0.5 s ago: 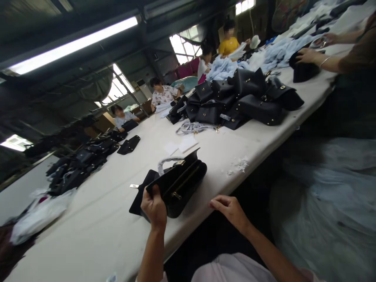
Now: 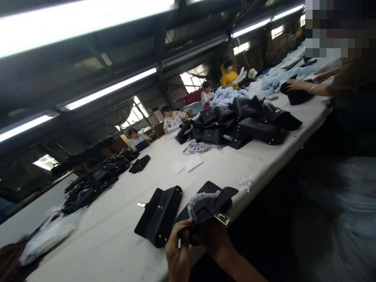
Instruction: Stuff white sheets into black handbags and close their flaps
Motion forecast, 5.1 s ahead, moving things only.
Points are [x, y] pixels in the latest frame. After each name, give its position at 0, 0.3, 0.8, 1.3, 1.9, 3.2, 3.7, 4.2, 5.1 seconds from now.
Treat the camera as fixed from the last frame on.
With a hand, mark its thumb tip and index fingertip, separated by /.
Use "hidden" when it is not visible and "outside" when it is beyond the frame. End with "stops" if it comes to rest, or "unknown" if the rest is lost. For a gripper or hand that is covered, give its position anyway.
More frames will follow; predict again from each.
black handbag with wrapped handle: [204, 210] [212, 209] [190, 223] [187, 224] [186, 225] [182, 206] [184, 213] [181, 212] [180, 204]
left hand: [187, 231]/[190, 224] [203, 233]/[208, 232] [168, 226]/[165, 222] [159, 227]/[155, 223] [158, 229]/[155, 228] unknown

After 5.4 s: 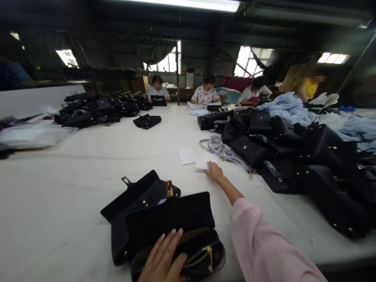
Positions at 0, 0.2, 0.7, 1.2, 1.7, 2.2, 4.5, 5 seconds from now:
black handbag with wrapped handle: [176, 233] [176, 231] [173, 247] [187, 263] [193, 231] [202, 218] [204, 225] [207, 229]
white foam sheet: [205, 161] [215, 155] [237, 217] [228, 238] [221, 259] [196, 265] [189, 211] [190, 215]
right hand: [206, 169]/[206, 161] [220, 165]/[220, 163] [256, 253]/[248, 238] [256, 273]/[248, 265] outside/[239, 272] outside [220, 236]/[208, 220] [211, 249]/[206, 225]

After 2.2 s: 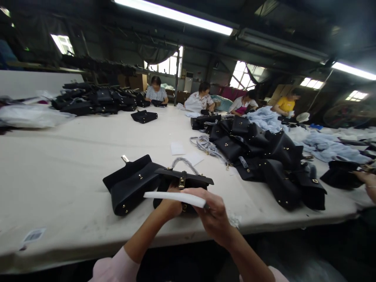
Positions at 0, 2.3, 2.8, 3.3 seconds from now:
black handbag with wrapped handle: [183, 188] [184, 193] [186, 192] [185, 197]
white foam sheet: [175, 198] [175, 187] [175, 186] [181, 201]
right hand: [194, 203]/[186, 192] [195, 199]/[188, 191] [187, 201]/[186, 191] [194, 206]/[188, 206]

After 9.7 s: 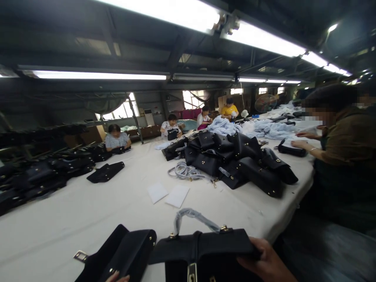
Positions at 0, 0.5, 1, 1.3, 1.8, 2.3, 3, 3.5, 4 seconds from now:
black handbag with wrapped handle: [206, 257] [198, 171] hidden hidden hidden hidden hidden hidden hidden
black handbag with wrapped handle: [120, 257] [120, 257] [120, 257] [120, 257] [124, 279] [171, 266] outside [164, 281] [169, 268]
right hand: [237, 258]/[228, 246] [207, 162]/[208, 163] [165, 177]/[165, 176] [154, 231]/[156, 227] [173, 262]/[171, 258] outside outside [205, 259]/[205, 267] [204, 257]/[204, 267]

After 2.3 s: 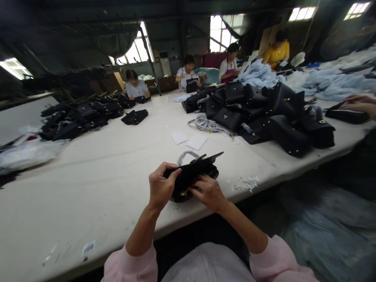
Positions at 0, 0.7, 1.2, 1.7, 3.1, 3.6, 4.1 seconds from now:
black handbag with wrapped handle: [194, 177] [191, 195] [189, 183] [191, 179] hidden [195, 183] [198, 184]
white foam sheet: [197, 142] [197, 142] [197, 142] [197, 142] [216, 132] [202, 163] [195, 177]
left hand: [179, 168]/[177, 169] [172, 189]/[169, 189] [161, 172]/[157, 170] [200, 187]/[203, 184] unknown
right hand: [190, 187]/[191, 188] [198, 191]/[196, 189] [222, 176]/[221, 181] [220, 176]/[219, 181] [213, 139]/[217, 139] [208, 172]/[208, 168] [200, 183]/[197, 180]

